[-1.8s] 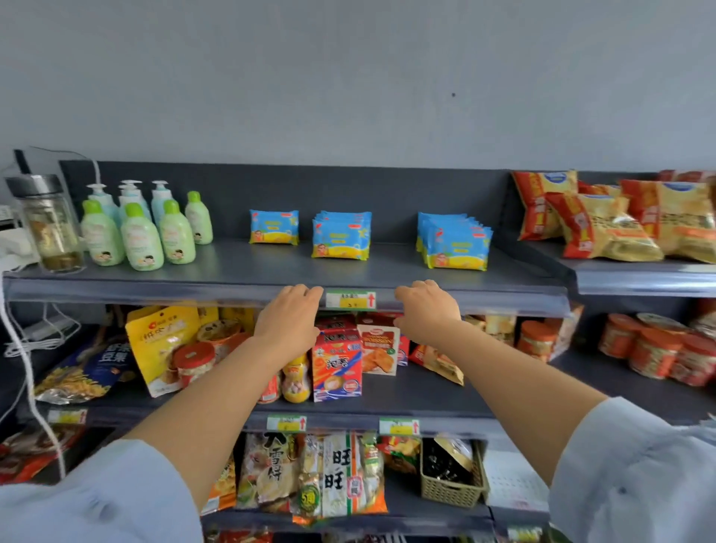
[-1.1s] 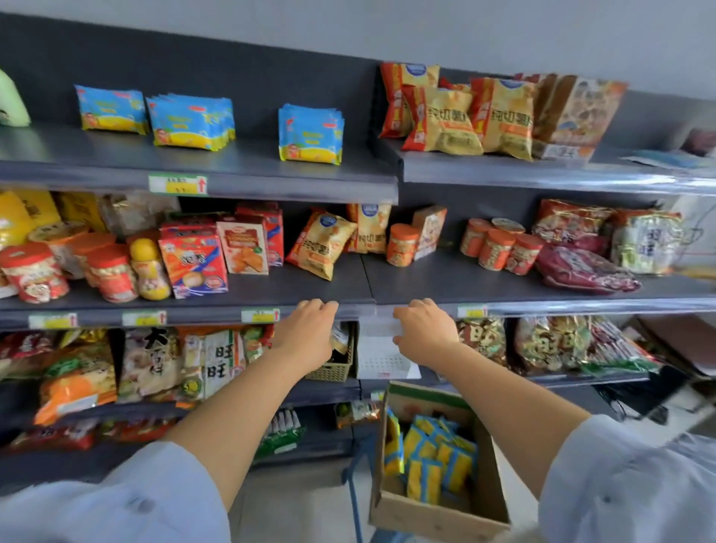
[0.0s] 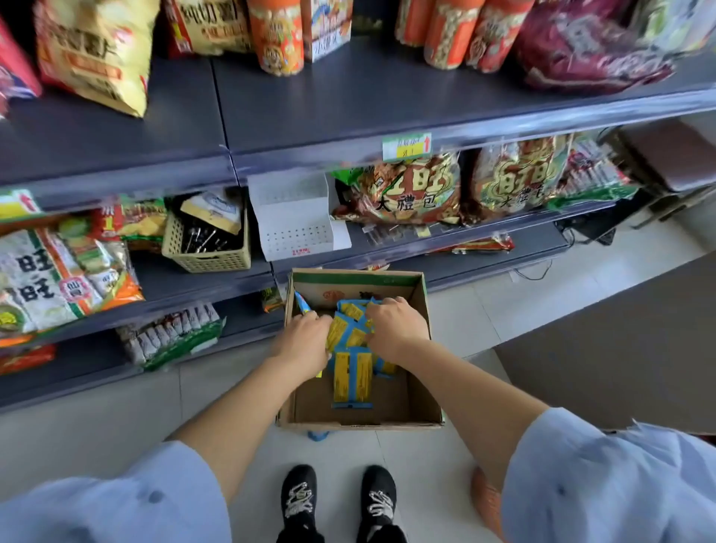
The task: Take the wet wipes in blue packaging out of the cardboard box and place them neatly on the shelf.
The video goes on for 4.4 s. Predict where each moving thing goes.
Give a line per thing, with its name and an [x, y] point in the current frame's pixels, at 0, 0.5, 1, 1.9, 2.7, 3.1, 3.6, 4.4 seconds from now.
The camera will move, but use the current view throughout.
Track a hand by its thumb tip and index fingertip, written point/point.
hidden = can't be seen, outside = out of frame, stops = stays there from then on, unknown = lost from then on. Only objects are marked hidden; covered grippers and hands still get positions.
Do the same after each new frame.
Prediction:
blue and yellow wet wipes pack: [337, 330] [337, 330] [332, 351] [365, 347] [347, 295] [245, 278] outside outside
blue and yellow wet wipes pack: [303, 306] [303, 306] [303, 306] [323, 323] [275, 294] [166, 252] outside hidden
left hand: [328, 350]/[327, 322] [323, 357]/[307, 337] [315, 355]/[316, 339] [326, 345]/[311, 328] [262, 312]/[251, 287] [162, 283]/[142, 269] outside unknown
right hand: [370, 328]/[367, 309] [367, 349]/[366, 334] [357, 343]/[347, 321] [393, 331]/[382, 326] [359, 276]/[357, 267] [233, 242]/[207, 233] outside unknown

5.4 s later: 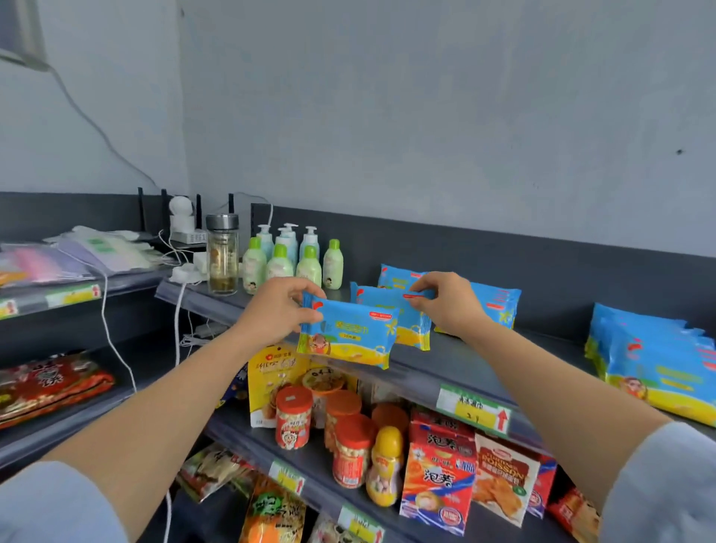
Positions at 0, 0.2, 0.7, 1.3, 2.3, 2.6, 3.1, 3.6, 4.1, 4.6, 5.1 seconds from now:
blue and yellow wet wipes pack: [397, 312] [393, 299] [394, 284] [398, 279] [404, 274] [403, 273] [402, 271] hidden hidden hidden hidden
blue and yellow wet wipes pack: [348, 333] [355, 316] [365, 295] [377, 294] [397, 292] [399, 292] [397, 290] [395, 288] [395, 288] [395, 288] hidden
left hand: [320, 315]/[324, 301] [332, 299]/[335, 287] [349, 282]/[352, 272] [362, 281]/[367, 272] [380, 282]/[388, 269] [382, 280]/[390, 267] [381, 283]/[388, 258] [390, 286]/[396, 263] [470, 330]/[475, 298] [638, 493]/[651, 447] outside
right hand: [411, 297]/[413, 291] [404, 285]/[406, 279] [405, 275]/[409, 271] [416, 277]/[416, 275] [426, 274]/[420, 275] [428, 272]/[419, 273] [424, 275]/[422, 270] [425, 282]/[428, 275] [538, 352]/[542, 336] outside outside

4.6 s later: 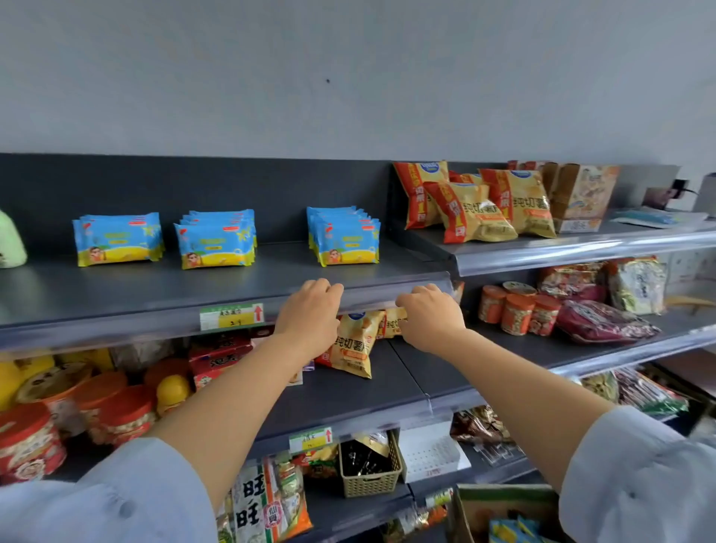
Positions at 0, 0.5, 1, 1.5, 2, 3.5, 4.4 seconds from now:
blue and yellow wet wipes pack: hidden outside outside outside outside outside [536, 527]
blue and yellow wet wipes pack: hidden outside outside outside outside outside [548, 514]
left hand: [338, 313]/[339, 284] [425, 387]/[428, 363] [508, 459]/[505, 433] [519, 510]/[515, 491] outside outside [531, 532]/[510, 498]
right hand: [403, 315]/[399, 301] [509, 402]/[503, 389] [579, 476]/[570, 462] [571, 514]/[562, 507] outside outside [535, 486]/[532, 488]

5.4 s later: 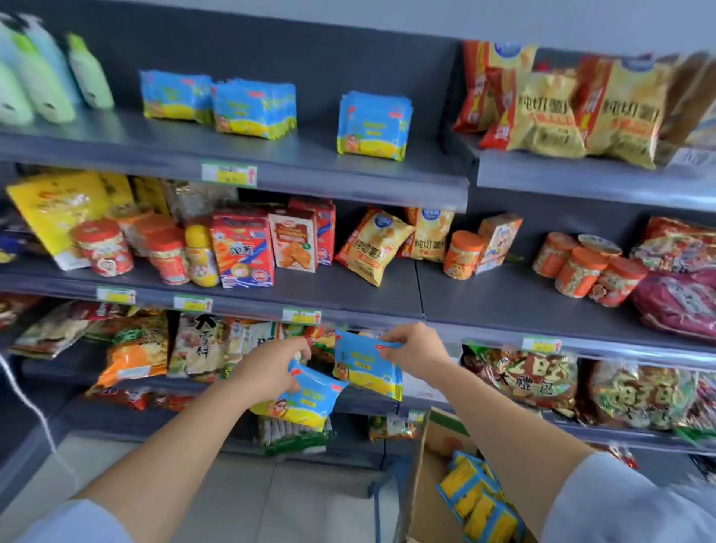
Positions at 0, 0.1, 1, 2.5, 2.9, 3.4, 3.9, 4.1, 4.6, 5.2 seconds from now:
blue and yellow wet wipes pack: [300, 395] [275, 382] [127, 195] [123, 101] [146, 106] [165, 106] [173, 106] [173, 106] [169, 101] [169, 101]
blue and yellow wet wipes pack: [368, 364] [350, 349] [198, 143] [167, 93] [173, 92] [173, 84] [173, 82] [172, 80] hidden hidden
left hand: [300, 385]/[307, 364] [276, 372]/[284, 352] [106, 183]/[103, 162] [106, 90]/[103, 72] [126, 87]/[132, 75] [140, 94]/[147, 73] [148, 95]/[153, 71] [150, 97]/[152, 66] [149, 95]/[147, 62] [158, 101]/[156, 72]
right hand: [380, 345]/[381, 341] [360, 329]/[361, 323] [213, 122]/[218, 111] [180, 82]/[182, 79] [187, 84]/[188, 82] [196, 78]/[191, 81] [197, 78]/[192, 80] [193, 80]/[191, 79] [186, 81]/[183, 70] [214, 97]/[215, 84]

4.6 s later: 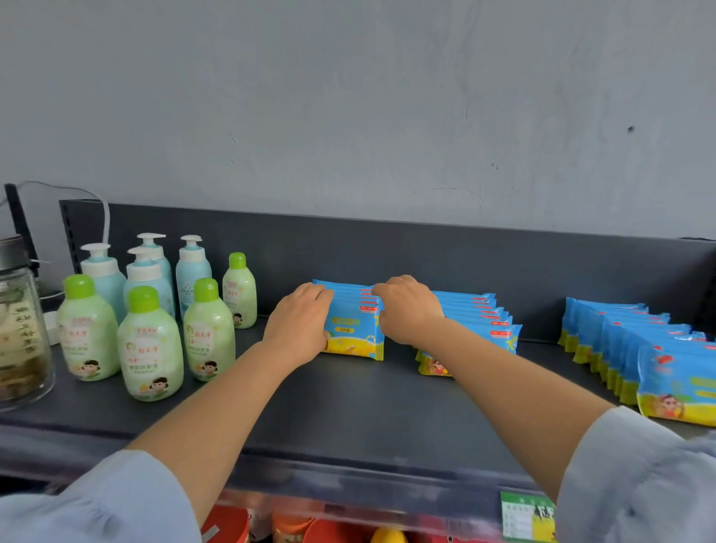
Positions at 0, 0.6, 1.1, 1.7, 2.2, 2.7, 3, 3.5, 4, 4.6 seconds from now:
left hand: [332, 325]/[333, 284] [394, 366]/[388, 322] [571, 480]/[555, 407] outside outside outside outside outside outside outside
right hand: [388, 309]/[376, 290] [483, 359]/[469, 333] outside/[684, 435] outside outside unknown

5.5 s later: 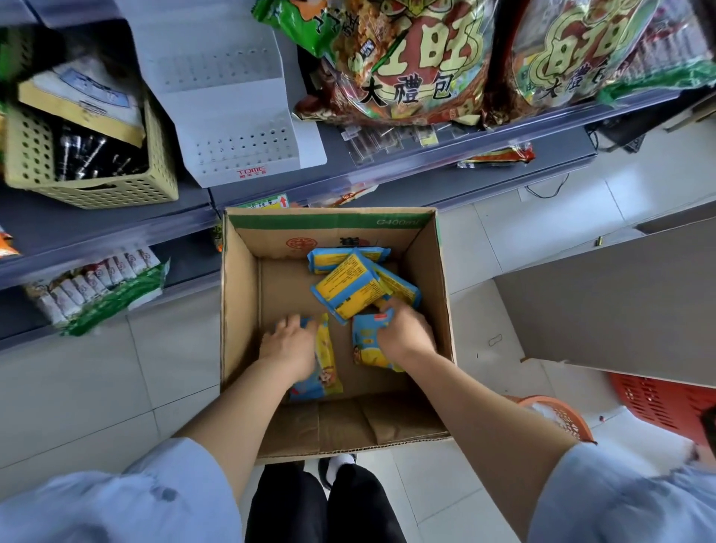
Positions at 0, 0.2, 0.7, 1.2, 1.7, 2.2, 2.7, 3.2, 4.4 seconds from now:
blue and yellow wet wipes pack: [314, 360] [316, 370] [302, 359] [253, 241] [209, 189] outside hidden hidden hidden
blue and yellow wet wipes pack: [377, 340] [375, 341] [383, 346] [345, 272] [302, 221] outside hidden hidden hidden
left hand: [310, 357]/[316, 318] [309, 349]/[323, 307] [304, 340]/[312, 324] [209, 274]/[199, 202] [156, 167]/[94, 108] unknown
right hand: [385, 325]/[383, 308] [385, 327]/[383, 308] [388, 326]/[380, 309] [376, 247]/[362, 217] [285, 151]/[249, 129] unknown

